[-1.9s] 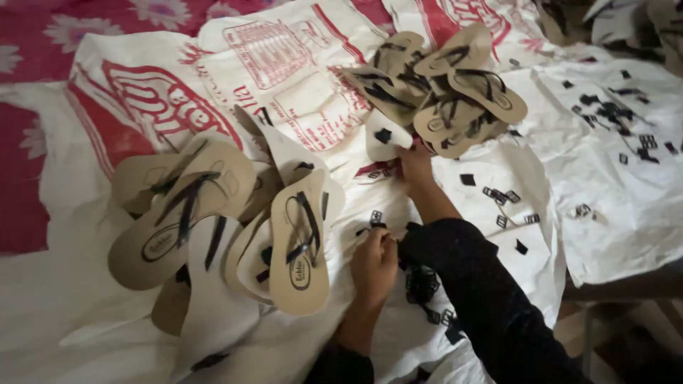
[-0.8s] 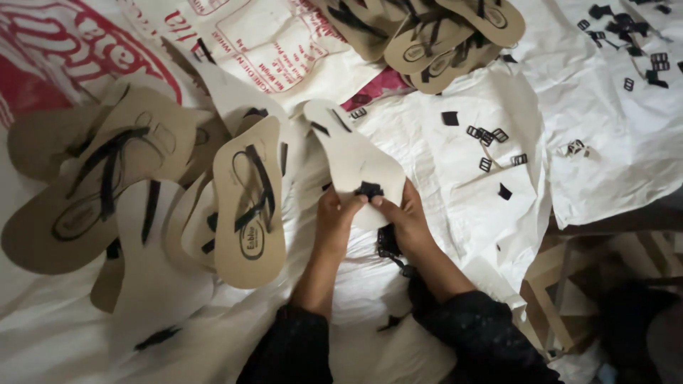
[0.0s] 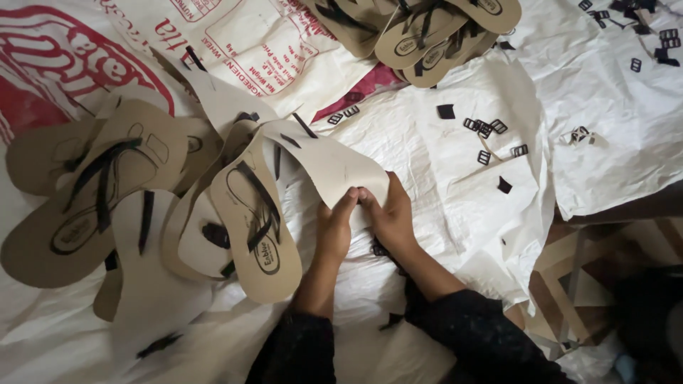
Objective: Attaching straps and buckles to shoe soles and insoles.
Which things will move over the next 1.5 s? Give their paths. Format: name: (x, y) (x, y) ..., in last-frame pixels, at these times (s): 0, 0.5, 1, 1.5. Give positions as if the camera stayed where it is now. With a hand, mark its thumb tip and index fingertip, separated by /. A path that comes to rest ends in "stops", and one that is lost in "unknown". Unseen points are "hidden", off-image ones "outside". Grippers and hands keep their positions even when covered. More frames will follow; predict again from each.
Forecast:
tan and white sandal insole with black straps: (329, 163) (370, 150) (160, 183) (177, 161)
left hand: (351, 192)/(358, 186) (376, 205)/(374, 192) (266, 217)/(184, 224) (376, 207)/(363, 183)
right hand: (361, 189)/(368, 180) (422, 174)/(389, 163) (417, 172)/(383, 180) (414, 170)/(383, 181)

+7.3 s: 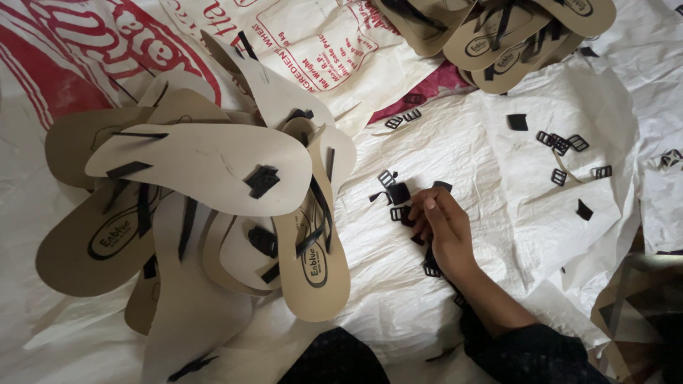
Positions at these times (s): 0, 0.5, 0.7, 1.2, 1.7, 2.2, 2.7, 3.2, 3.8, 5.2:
tan and white sandal insole with black straps: (491, 34) (491, 34) (491, 34) (491, 34) (491, 34) (491, 34) (495, 27) (404, 174) (377, 200) (418, 247)
right hand: (429, 199)/(413, 202) (426, 200)/(413, 200) (430, 198)/(417, 199) (407, 196)/(398, 203) (463, 192)/(436, 186) (449, 91)/(478, 62) (472, 62)/(480, 56) (483, 194)/(466, 203) (439, 210)/(466, 184) (420, 256)/(419, 241)

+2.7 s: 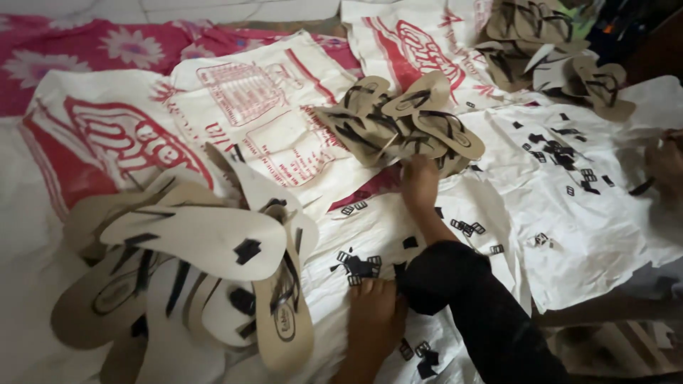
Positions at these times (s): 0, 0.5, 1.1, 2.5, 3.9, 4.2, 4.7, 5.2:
tan and white sandal insole with black straps: (416, 147) (372, 233) (355, 252) (386, 281) (395, 309) (397, 315) (378, 308) (389, 298)
left hand: (403, 302)/(394, 291) (340, 277)/(326, 259) (348, 274)/(337, 263) (402, 291)/(393, 271) (409, 329)/(404, 301) (409, 321)/(401, 298) (398, 307)/(393, 295) (407, 304)/(396, 287)
right hand: (406, 166)/(410, 162) (425, 241)/(415, 249) (399, 254)/(413, 232) (391, 279)/(389, 269) (370, 268)/(355, 262) (369, 272)/(352, 263) (363, 279)/(363, 236) (416, 257)/(400, 238)

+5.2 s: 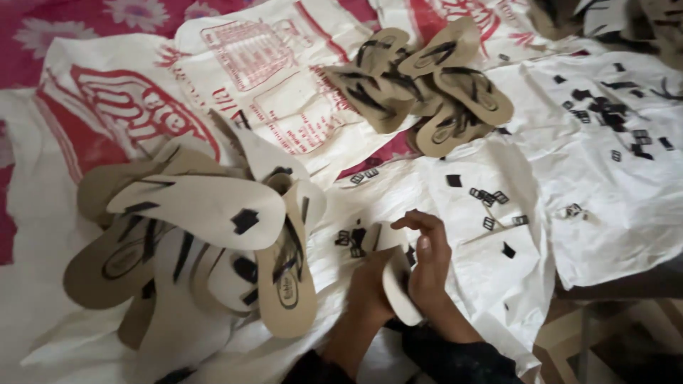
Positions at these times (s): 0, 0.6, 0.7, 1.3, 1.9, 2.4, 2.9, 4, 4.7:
tan and white sandal insole with black straps: (395, 273) (399, 293) (396, 277) (377, 252) (228, 211) stops
tan and white sandal insole with black straps: (447, 129) (447, 129) (447, 129) (447, 129) (447, 129) (447, 129) (430, 123) (383, 215) (392, 230)
left hand: (412, 281)/(403, 263) (414, 293)/(406, 274) (412, 290)/(405, 271) (407, 264)/(380, 228) (378, 259)/(366, 227) (380, 256)/(361, 233) (375, 254)/(361, 232) (346, 242)/(311, 225) (362, 264)/(371, 247)
right hand: (424, 236)/(408, 214) (375, 252)/(361, 232) (394, 245)/(380, 225) (382, 286)/(381, 217) (279, 276)/(261, 223) (435, 247)/(437, 227) (423, 145)/(420, 130) (445, 224)/(447, 215) (398, 245)/(399, 232)

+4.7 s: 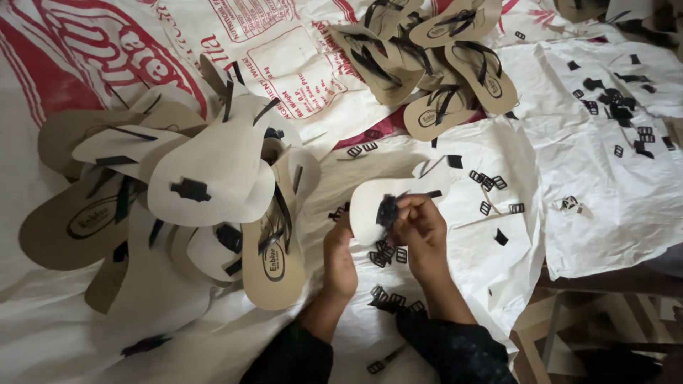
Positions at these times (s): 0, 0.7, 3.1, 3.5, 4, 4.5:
tan and white sandal insole with black straps: (393, 203) (381, 191) (383, 190) (381, 184) stops
left hand: (357, 236)/(367, 219) (360, 215)/(366, 211) (356, 203)/(359, 193) (353, 197)/(357, 184) stops
right hand: (397, 220)/(400, 205) (372, 223)/(379, 205) outside outside outside outside

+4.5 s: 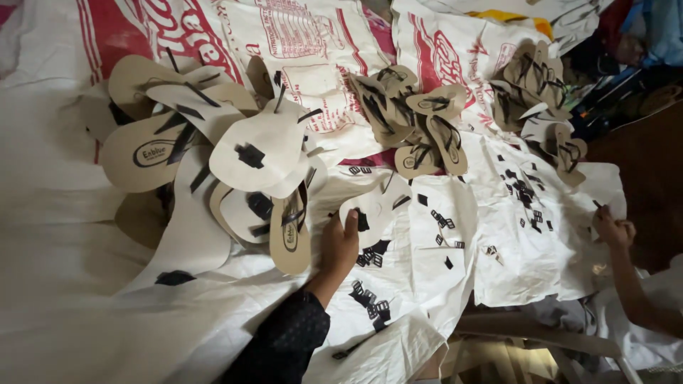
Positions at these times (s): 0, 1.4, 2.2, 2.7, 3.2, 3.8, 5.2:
black smartphone: hidden (503, 318) (426, 213) (431, 209) hidden hidden hidden
right hand: (615, 203)/(615, 199) (528, 336)/(518, 307) (417, 227)/(439, 215) (418, 222)/(446, 214) (467, 166)/(459, 161) (480, 161)/(468, 157) (481, 159)/(481, 151)

